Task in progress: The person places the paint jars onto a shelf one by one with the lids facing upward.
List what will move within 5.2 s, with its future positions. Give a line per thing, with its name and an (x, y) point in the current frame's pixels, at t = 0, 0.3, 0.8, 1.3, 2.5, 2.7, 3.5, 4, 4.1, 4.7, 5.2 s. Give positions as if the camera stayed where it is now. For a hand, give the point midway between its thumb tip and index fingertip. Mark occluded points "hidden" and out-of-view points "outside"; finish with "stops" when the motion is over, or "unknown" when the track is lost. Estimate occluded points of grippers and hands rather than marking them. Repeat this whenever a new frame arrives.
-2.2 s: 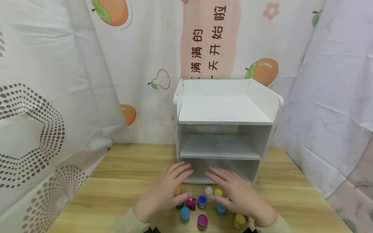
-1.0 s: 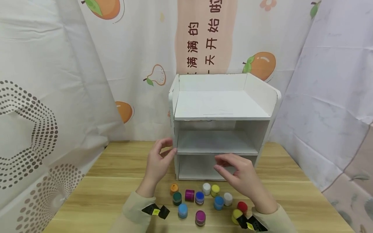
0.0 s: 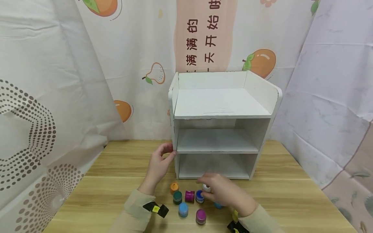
dark blue paint jar: (200, 197) (200, 197) (200, 196) (200, 197) (202, 197) (202, 197) (202, 197) (202, 197) (202, 196) (207, 189) (219, 178)
right hand: (202, 192) (201, 198) (201, 201) (202, 201) (206, 193) (205, 197) (203, 202) (203, 201) (203, 201) (208, 192) (220, 181)

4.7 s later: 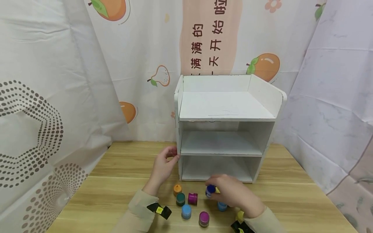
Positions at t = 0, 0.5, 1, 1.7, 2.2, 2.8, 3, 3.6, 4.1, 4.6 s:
dark blue paint jar: (210, 191) (222, 180) (230, 169) (241, 147) (248, 131) (257, 113) (256, 112) (256, 111) (256, 109) (255, 107)
right hand: (212, 194) (224, 183) (232, 171) (244, 148) (251, 132) (260, 112) (259, 109) (260, 110) (260, 106) (259, 106)

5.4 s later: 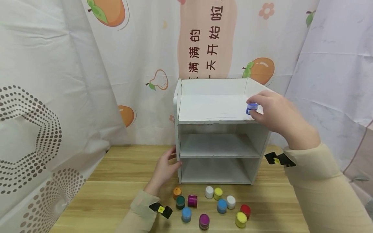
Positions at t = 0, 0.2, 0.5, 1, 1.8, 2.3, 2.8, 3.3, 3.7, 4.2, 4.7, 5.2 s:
magenta paint jar: (204, 221) (204, 221) (204, 221) (204, 221) (204, 221) (204, 221) (204, 221) (204, 222) (204, 222) (204, 221) (206, 214) (206, 210)
right hand: (255, 109) (251, 115) (242, 129) (232, 149) (218, 186) (211, 198) (206, 211) (203, 221) (203, 226) (205, 227) (205, 220) (205, 214)

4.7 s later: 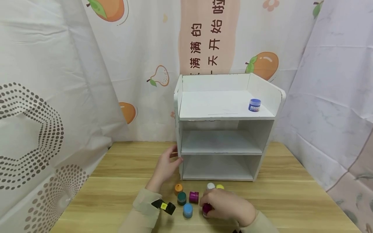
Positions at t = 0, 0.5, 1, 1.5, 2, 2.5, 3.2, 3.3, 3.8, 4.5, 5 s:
magenta paint jar: (207, 210) (208, 206) (207, 206) (207, 206) (207, 207) (207, 207) (208, 204) (209, 202) (215, 194) (224, 186) (226, 183)
right hand: (207, 216) (206, 210) (208, 211) (207, 208) (207, 212) (207, 212) (208, 208) (208, 207) (216, 198) (225, 190) (228, 186)

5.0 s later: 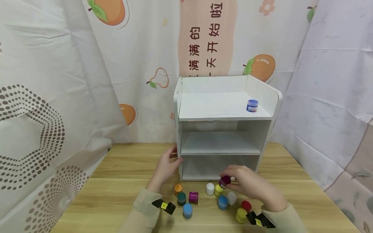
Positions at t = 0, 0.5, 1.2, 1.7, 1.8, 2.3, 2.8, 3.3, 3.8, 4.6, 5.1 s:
magenta paint jar: (225, 182) (226, 173) (232, 154) (233, 141) (233, 139) (235, 124) (237, 110) (237, 103) (234, 105) stops
right hand: (227, 185) (228, 175) (235, 156) (237, 143) (237, 141) (239, 125) (241, 110) (240, 103) (237, 104) stops

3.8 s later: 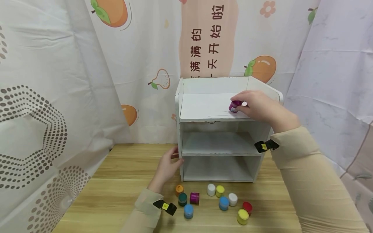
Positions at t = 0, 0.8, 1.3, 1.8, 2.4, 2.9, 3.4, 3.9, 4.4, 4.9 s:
right hand: (238, 105) (238, 105) (238, 104) (240, 103) (239, 112) (235, 129) (226, 150) (222, 170) (222, 186) (225, 196)

